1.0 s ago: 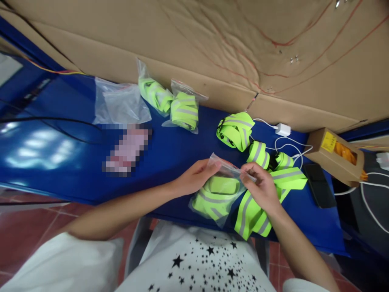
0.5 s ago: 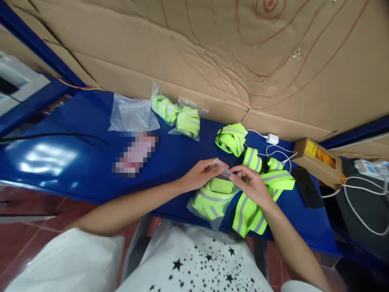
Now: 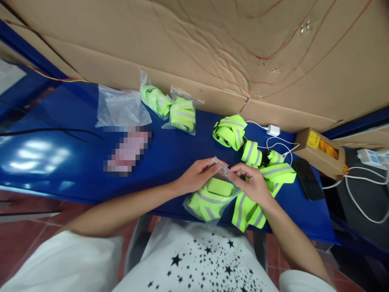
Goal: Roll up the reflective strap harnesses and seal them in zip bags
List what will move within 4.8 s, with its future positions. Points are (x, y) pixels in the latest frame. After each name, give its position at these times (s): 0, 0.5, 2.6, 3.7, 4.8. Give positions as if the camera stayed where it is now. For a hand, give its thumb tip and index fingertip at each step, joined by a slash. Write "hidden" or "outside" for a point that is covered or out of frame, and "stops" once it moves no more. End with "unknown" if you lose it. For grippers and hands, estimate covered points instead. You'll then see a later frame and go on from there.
zip bag with rolled reflective harness: (211, 196) (212, 200) (165, 86) (146, 100) (158, 103)
left hand: (223, 166)/(227, 167) (226, 179)/(232, 174) (160, 72)/(133, 61) (144, 102)/(125, 83) (250, 143)/(256, 139)
right hand: (228, 174)/(229, 177) (229, 174)/(232, 178) (234, 176)/(231, 166) (248, 170)/(245, 165) (273, 180)/(275, 164)

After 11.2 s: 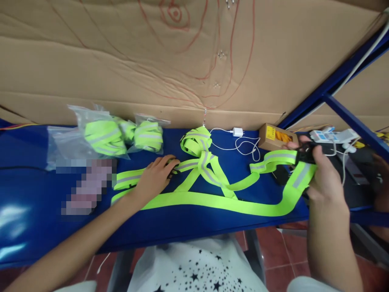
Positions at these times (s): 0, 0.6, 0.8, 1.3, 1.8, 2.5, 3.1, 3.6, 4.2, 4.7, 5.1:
neon reflective harness with black buckle: (207, 182) (209, 180) (207, 181) (209, 181) (204, 174) (196, 173) (197, 175) (190, 182) (198, 182) stops
left hand: (166, 173)/(178, 164) (177, 172)/(174, 159) (177, 180)/(189, 170) (171, 192)/(195, 181) (164, 185)/(176, 168) (173, 164)/(177, 152) (169, 151)/(171, 142) unknown

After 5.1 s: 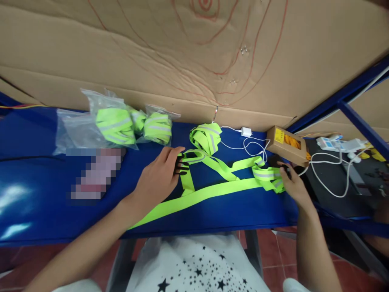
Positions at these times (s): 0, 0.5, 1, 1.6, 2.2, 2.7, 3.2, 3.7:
neon reflective harness with black buckle: (207, 178) (213, 179) (208, 164) (200, 167) (221, 153) (216, 149) (208, 155) (222, 152)
left hand: (172, 169)/(184, 151) (198, 169)/(211, 152) (213, 158)/(209, 92) (193, 107)/(208, 79) (236, 160)/(239, 150) (239, 156)/(241, 127) (231, 146)/(228, 146) (238, 165)/(236, 157)
right hand: (282, 167)/(280, 163) (233, 180)/(223, 159) (236, 147)/(218, 105) (251, 117)/(216, 127) (263, 131)/(259, 145) (252, 120)/(237, 119) (224, 135)/(230, 98) (242, 113)/(241, 121)

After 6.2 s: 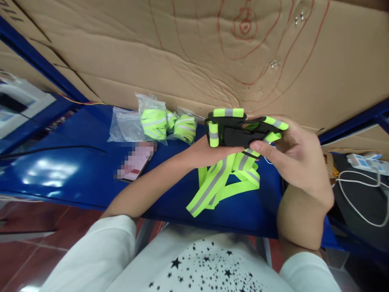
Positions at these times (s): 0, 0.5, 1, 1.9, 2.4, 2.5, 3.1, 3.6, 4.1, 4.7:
neon reflective harness with black buckle: (234, 150) (246, 151) (227, 149) (240, 135) (238, 146) (246, 146) (244, 146) (248, 136) (237, 144) (237, 139)
left hand: (252, 147)/(256, 131) (262, 173)/(276, 174) (252, 133)/(256, 140) (255, 156)/(254, 141) (252, 153)/(257, 147) (245, 150)/(260, 146) (254, 164)/(254, 152) (258, 160)/(265, 148) (251, 140)/(263, 139) (245, 141)/(256, 146)
right hand: (251, 149)/(253, 123) (277, 160)/(291, 132) (259, 166)/(243, 136) (250, 130)/(259, 110) (263, 141)/(255, 124) (271, 141)/(265, 124) (251, 157)/(252, 119) (253, 140)/(264, 110) (258, 146)/(243, 137) unknown

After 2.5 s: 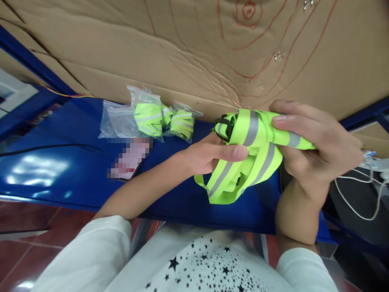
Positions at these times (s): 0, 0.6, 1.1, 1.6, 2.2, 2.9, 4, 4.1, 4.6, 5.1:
neon reflective harness with black buckle: (249, 144) (247, 144) (251, 133) (239, 142) (238, 136) (244, 129) (235, 124) (235, 121) (211, 153) (221, 169)
left hand: (250, 150)/(263, 145) (258, 164)/(256, 150) (261, 159)/(267, 146) (256, 138)/(266, 136) (248, 138)/(258, 144) (254, 148)/(253, 137) (242, 128)/(243, 119) (237, 119)/(240, 111) (217, 153)/(221, 148) (220, 188)/(229, 153)
right hand: (276, 139)/(274, 121) (253, 156)/(256, 114) (256, 137)/(272, 104) (261, 144)/(246, 135) unknown

